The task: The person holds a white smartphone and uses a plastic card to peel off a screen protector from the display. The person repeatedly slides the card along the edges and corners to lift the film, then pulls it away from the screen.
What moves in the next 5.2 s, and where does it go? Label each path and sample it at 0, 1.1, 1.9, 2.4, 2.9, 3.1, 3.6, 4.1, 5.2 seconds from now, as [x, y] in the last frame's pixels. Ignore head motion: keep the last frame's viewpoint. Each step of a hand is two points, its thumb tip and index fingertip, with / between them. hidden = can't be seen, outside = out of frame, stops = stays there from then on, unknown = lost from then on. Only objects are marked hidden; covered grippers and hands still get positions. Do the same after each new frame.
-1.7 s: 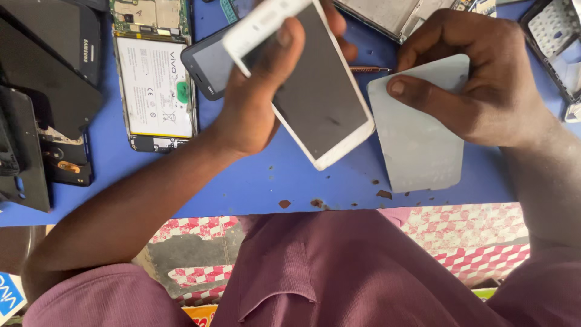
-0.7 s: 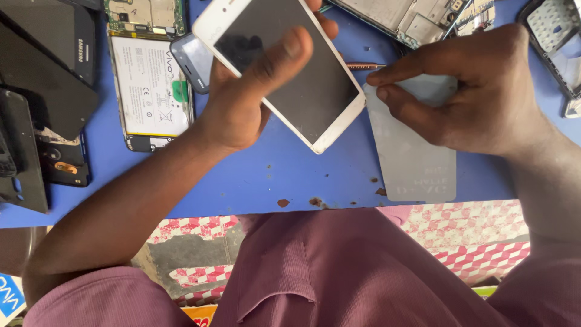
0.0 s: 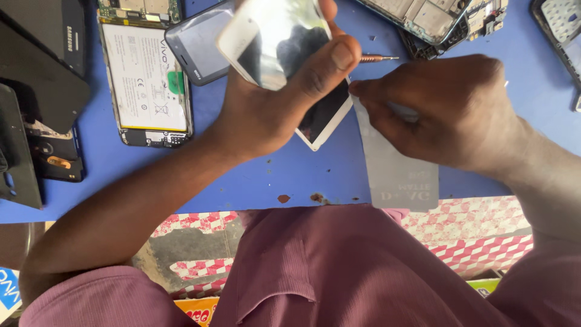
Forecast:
white smartphone: [289, 64] [312, 56] [311, 56] [312, 59] [321, 68] [320, 73] [311, 58] [308, 37] [308, 42]
pale translucent plastic card: [398, 147] [439, 113] [435, 116] [421, 121] [412, 120] [410, 122] [472, 77] [483, 67] [482, 72]
left hand: [339, 60]/[326, 32] [344, 77]/[342, 36] [343, 73]/[340, 33] [345, 76]/[341, 35] [350, 87]/[333, 38] [354, 97]/[343, 43] [339, 79]/[347, 40] [321, 47]/[325, 47] [322, 59]/[328, 38]
right hand: [370, 103]/[361, 96] [400, 64]/[399, 46] [396, 67]/[389, 51] [397, 63]/[391, 58] [392, 62]/[388, 57] [388, 67]/[382, 54] [446, 53]/[438, 39] [460, 25]/[451, 10] [454, 40]/[440, 23]

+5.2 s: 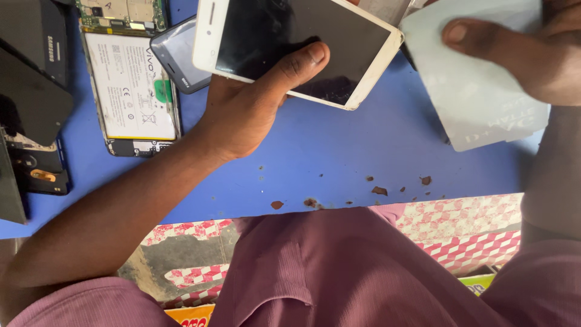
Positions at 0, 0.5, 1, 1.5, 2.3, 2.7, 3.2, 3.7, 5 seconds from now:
white smartphone: [296, 44] [292, 44] [291, 43] [286, 41] [290, 42] [290, 47] [297, 58] [304, 63] [347, 123]
pale translucent plastic card: [478, 69] [476, 72] [476, 71] [450, 98] [438, 105] [429, 113] [426, 108] [426, 107] [394, 118]
left hand: [311, 61]/[316, 38] [311, 61]/[314, 36] [308, 62]/[311, 40] [310, 52]/[314, 46] [317, 59]/[323, 53] [320, 64]/[326, 48] [327, 75]/[333, 56] [330, 81]/[334, 39] [365, 135]/[371, 91]
right hand: [448, 36]/[434, 18] [446, 38]/[434, 18] [446, 36]/[440, 21] [429, 47]/[425, 22] [420, 57]/[413, 26] [413, 55]/[406, 30] [399, 52]/[402, 39] [396, 49]/[392, 38] [391, 46]/[389, 39]

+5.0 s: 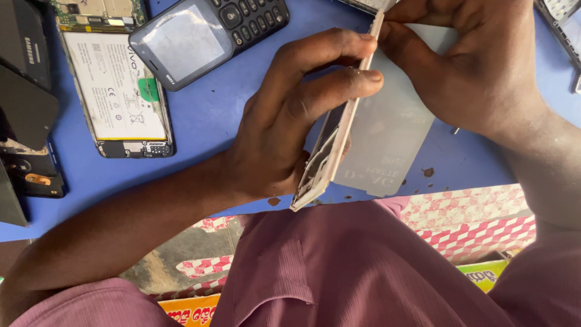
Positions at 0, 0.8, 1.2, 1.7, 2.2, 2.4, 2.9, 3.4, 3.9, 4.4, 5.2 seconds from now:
white smartphone: [338, 118] [320, 106] [293, 76] [298, 118] [316, 134] [305, 147] [295, 151] [296, 160] [295, 192] [282, 106] [234, 9]
pale translucent plastic card: [390, 109] [379, 109] [394, 117] [489, 42] [456, 69] [439, 86] [431, 98] [425, 110] [421, 130] [452, 63] [417, 68]
left hand: [357, 129]/[361, 83] [341, 96]/[337, 58] [329, 91]/[310, 28] [302, 135]/[354, 88] [309, 78]/[348, 137] [322, 109]/[341, 143] [334, 97]/[334, 139] [358, 94]/[339, 137] [368, 112]/[326, 185] outside/[328, 89] [288, 26]/[311, 19]
right hand: [386, 31]/[383, 23] [376, 33]/[376, 30] [380, 45]/[382, 40] [534, 25]/outside [444, 61]/[451, 39] [420, 68]/[423, 52] [415, 78]/[410, 62] [412, 95]/[393, 75] [400, 121]/[390, 107] [416, 51]/[419, 46] [402, 42]/[406, 34]

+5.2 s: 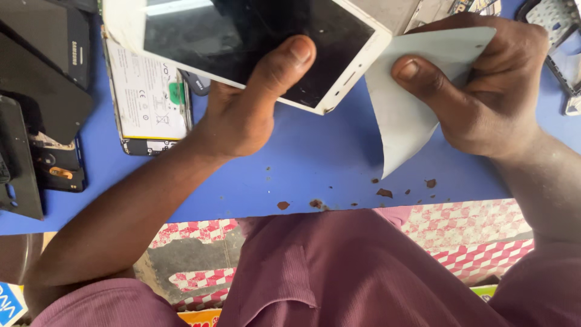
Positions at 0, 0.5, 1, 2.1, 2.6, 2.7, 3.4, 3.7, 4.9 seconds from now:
white smartphone: [259, 36] [254, 49] [257, 59] hidden [277, 70] [275, 69] [270, 73] [271, 77] [286, 95]
pale translucent plastic card: [416, 91] [396, 128] [379, 140] [355, 144] [366, 156] [362, 152] [360, 163] [363, 163] [382, 170]
left hand: [305, 52]/[324, 46] [295, 47]/[332, 34] [293, 53]/[327, 45] unknown
right hand: [402, 68]/[406, 62] [373, 91]/[377, 91] [356, 101]/[360, 93] [334, 104]/[337, 103] [336, 115]/[344, 115] [336, 124]/[343, 114] [343, 119]/[352, 124] [341, 125]/[355, 133] [343, 148]/[354, 149]

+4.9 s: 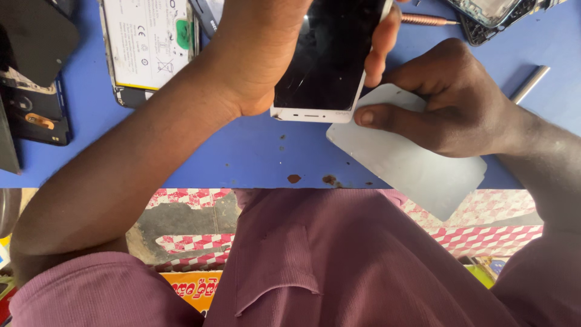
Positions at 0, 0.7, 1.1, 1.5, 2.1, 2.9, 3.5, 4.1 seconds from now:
white smartphone: [329, 44] [343, 57] [345, 62] [347, 66] [356, 68] [357, 75] [362, 81] [384, 84]
pale translucent plastic card: [409, 150] [418, 155] [422, 160] [426, 160] [432, 158] [442, 153] [457, 152] [481, 141]
copper precision screwdriver: [412, 18] [412, 18] [412, 18] [441, 15] [455, 11] stops
left hand: outside/[369, 28] outside/[388, 35] outside/[392, 46] outside/[384, 48] outside/[383, 46] [353, 24]/[375, 7] [359, 42]/[381, 4] outside/[420, 37]
right hand: [367, 120]/[377, 122] [363, 130]/[377, 124] [364, 129]/[378, 123] [370, 129]/[388, 128] [375, 125]/[380, 119] [390, 115]/[397, 109] [398, 109]/[406, 110] [416, 99]/[413, 96]

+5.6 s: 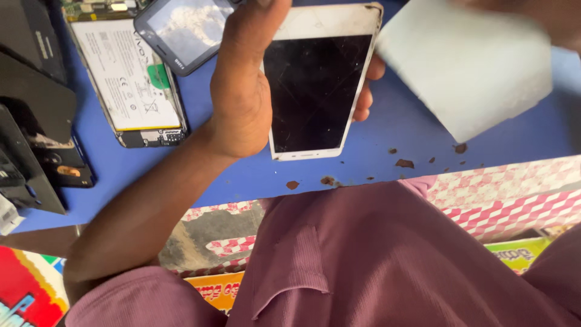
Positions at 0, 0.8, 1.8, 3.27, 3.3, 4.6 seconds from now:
white smartphone: [314, 82] [275, 42] outside [233, 10] [235, 10] [241, 20]
pale translucent plastic card: [468, 62] [457, 46] [460, 10] [410, 105] [413, 108] [410, 102]
left hand: outside/[355, 36] [210, 9]/outside [180, 127]/outside [190, 0]/outside outside [238, 61]/[302, 7]
right hand: [407, 49]/[399, 49] [431, 34]/outside outside [383, 88]/[372, 37] [385, 87]/[376, 36] [383, 86]/[376, 26]

